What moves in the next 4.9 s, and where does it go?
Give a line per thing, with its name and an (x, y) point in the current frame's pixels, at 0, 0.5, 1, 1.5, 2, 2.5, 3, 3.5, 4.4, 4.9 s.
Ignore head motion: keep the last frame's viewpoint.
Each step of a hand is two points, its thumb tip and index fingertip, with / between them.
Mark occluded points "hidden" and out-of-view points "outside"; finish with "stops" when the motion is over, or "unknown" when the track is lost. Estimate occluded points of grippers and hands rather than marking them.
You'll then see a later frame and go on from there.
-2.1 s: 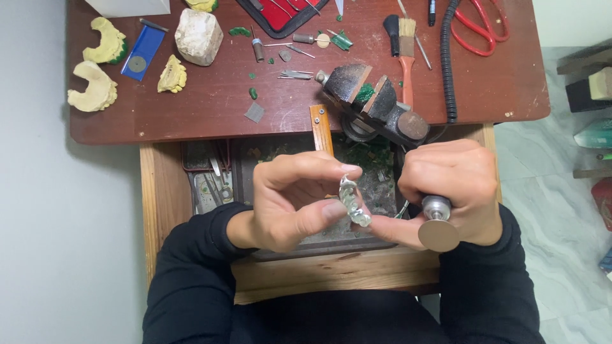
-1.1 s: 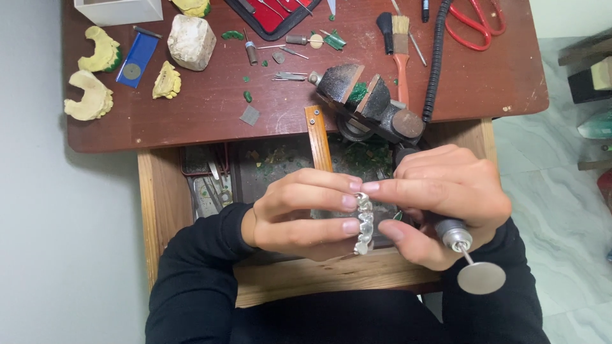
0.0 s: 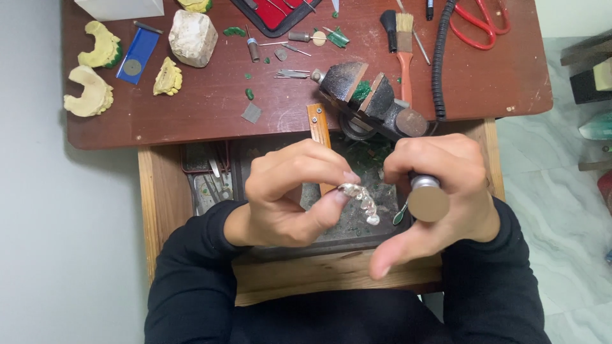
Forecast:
silver dental grill: (363, 200) (354, 203) (350, 204) (351, 205) (353, 204) (355, 210) (361, 229) (365, 236) (364, 237) (366, 231)
rotary handpiece with sanding disc: (425, 183) (392, 188) (391, 191) (392, 191) (391, 191) (390, 191) (404, 194) (393, 197) (403, 197) (394, 195)
left hand: (346, 187)/(351, 182) (341, 197)/(340, 192) (343, 200)/(341, 195) (345, 200)/(343, 197) (346, 199)/(344, 196) (348, 200)/(345, 200) (347, 209)/(344, 210) (356, 213)/(354, 218) (356, 216)/(353, 220) (355, 210)/(352, 214)
right hand: (377, 278)/(397, 183) (339, 196)/(392, 185) (341, 201)/(394, 185) (351, 194)/(397, 187) (349, 192)/(394, 186) (338, 197)/(396, 186) (347, 211)/(398, 185) (346, 199)/(388, 196) (349, 190)/(395, 197) (347, 191)/(390, 200)

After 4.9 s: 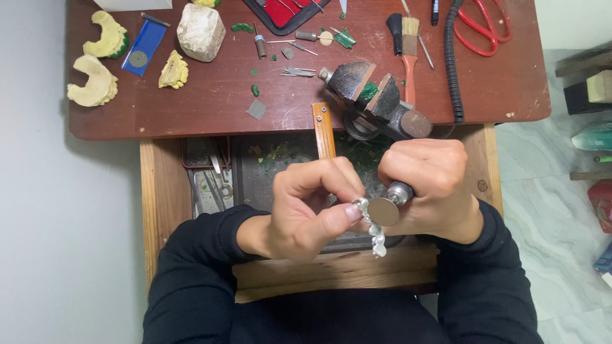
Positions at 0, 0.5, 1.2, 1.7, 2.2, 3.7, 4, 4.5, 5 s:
rotary handpiece with sanding disc: (400, 193) (401, 196) (399, 197) (400, 196) (408, 197) (399, 191) (404, 190) (400, 191) (428, 187)
right hand: (354, 189)/(396, 198) (356, 188)/(397, 202) (355, 190)/(397, 202) (352, 194)/(398, 200) (356, 204)/(404, 200) (357, 186)/(396, 197) (358, 188)/(404, 195) (358, 185)/(397, 198) (351, 229)/(417, 191)

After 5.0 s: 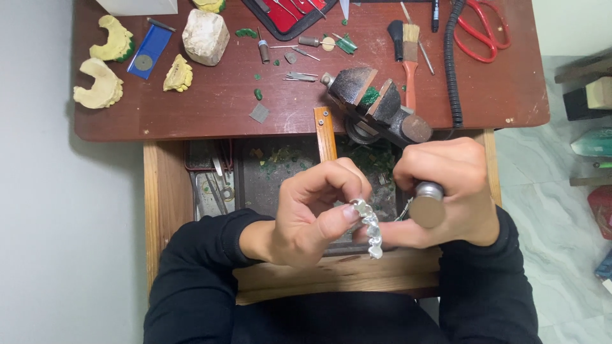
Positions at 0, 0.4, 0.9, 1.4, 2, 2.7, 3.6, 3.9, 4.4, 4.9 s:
silver dental grill: (371, 226) (372, 195) (381, 180) (379, 190) (358, 202) (357, 206) (359, 206) (358, 212) (360, 216) (360, 218)
rotary handpiece with sanding disc: (428, 191) (449, 221) (464, 213) (450, 208) (419, 197) (408, 196) (403, 196) stops
left hand: (358, 207)/(355, 206) (351, 184)/(348, 182) (326, 148)/(349, 146) (367, 198)/(363, 177) (362, 223)/(345, 178) (366, 222)/(348, 186) (367, 221)/(353, 188) (365, 223)/(350, 197) (370, 234)/(353, 208) (368, 239)/(350, 210)
right hand: (352, 232)/(417, 194) (365, 218)/(383, 198) (389, 183)/(393, 179) (391, 182)/(381, 164) (348, 214)/(405, 195) (377, 192)/(402, 192) (365, 195)/(402, 191) (371, 205)/(400, 192) (366, 212)/(398, 196) (371, 197)/(399, 195)

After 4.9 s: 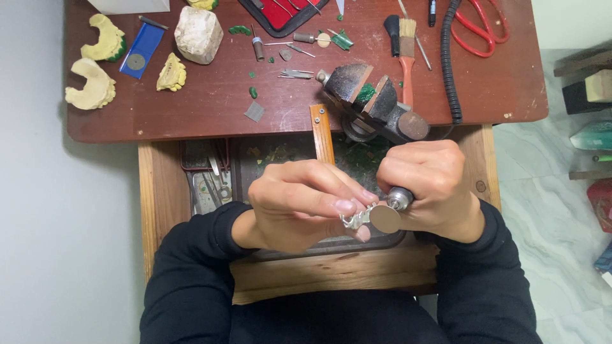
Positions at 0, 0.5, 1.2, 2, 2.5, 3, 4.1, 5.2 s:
silver dental grill: (358, 218) (359, 218) (362, 196) (378, 227) (375, 272) hidden (342, 217) (348, 229)
rotary handpiece with sanding disc: (400, 198) (401, 197) (454, 226) (481, 258) (488, 260) (434, 177) (396, 200) (385, 200)
left hand: (366, 240)/(348, 211) (362, 237)/(348, 214) (362, 212)/(350, 179) (374, 252)/(372, 202) (383, 281)/(364, 263) outside/(360, 341) (352, 232)/(330, 217) (353, 237)/(338, 235)
right hand: (369, 197)/(397, 194) (374, 193)/(398, 191) (371, 207)/(376, 179) (385, 233)/(389, 211) (390, 252)/(399, 211) (406, 180)/(421, 164) (345, 226)/(381, 192) (343, 228)/(371, 197)

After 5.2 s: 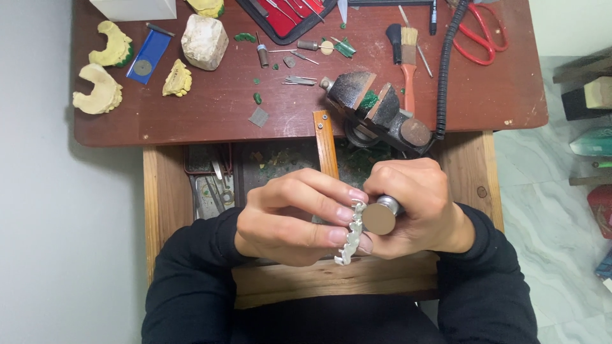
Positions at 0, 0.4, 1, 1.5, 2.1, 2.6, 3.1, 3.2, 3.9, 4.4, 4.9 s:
silver dental grill: (353, 234) (354, 235) (362, 238) (364, 236) (366, 245) (365, 246) (366, 248) stops
rotary handpiece with sanding disc: (388, 205) (389, 206) (391, 209) (394, 207) (390, 210) (395, 210) (392, 212) (391, 213) (393, 215) (392, 214) (399, 214)
left hand: (357, 242)/(343, 240) (367, 248)/(346, 244) (365, 255)/(353, 240) (359, 254)/(355, 242) (357, 254)/(356, 249) (355, 254)/(354, 252) (357, 256)/(356, 254) (358, 254)/(358, 253) (347, 259)/(356, 257) (345, 252)/(357, 254) (345, 264)/(356, 258)
right hand: (347, 233)/(374, 202) (349, 236)/(376, 205) (345, 273)/(377, 206) (348, 269)/(377, 204) (348, 234)/(379, 209) (348, 248)/(383, 209) (348, 237)/(379, 213) (347, 239)/(379, 213) (349, 242)/(383, 215) (349, 235)/(381, 215) (347, 253)/(388, 214)

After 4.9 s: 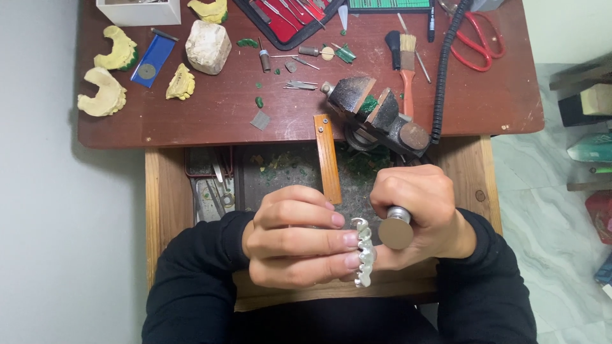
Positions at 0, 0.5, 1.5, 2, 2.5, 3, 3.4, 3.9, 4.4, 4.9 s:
silver dental grill: (365, 252) (366, 252) (362, 250) (365, 253) (365, 255) (364, 255) (363, 253) (362, 258) (363, 259) (356, 224)
rotary handpiece with sanding disc: (398, 215) (391, 215) (394, 215) (391, 216) (390, 220) (398, 217) (395, 218) (388, 220) (396, 220) (443, 244)
left hand: (345, 264)/(356, 258) (345, 261)/(357, 259) (342, 266)/(352, 257) (346, 264)/(354, 260) (344, 264)/(355, 263) (348, 266)/(354, 260) (348, 268)/(353, 261) (347, 279)/(353, 264) (349, 259)/(354, 262) (347, 227)/(318, 211)
right hand: (347, 254)/(387, 216) (347, 243)/(380, 217) (345, 256)/(384, 216) (347, 249)/(382, 216) (347, 246)/(383, 221) (349, 257)/(387, 218) (345, 251)/(386, 221) (344, 261)/(381, 222) (348, 270)/(385, 219) (372, 222)/(373, 206)

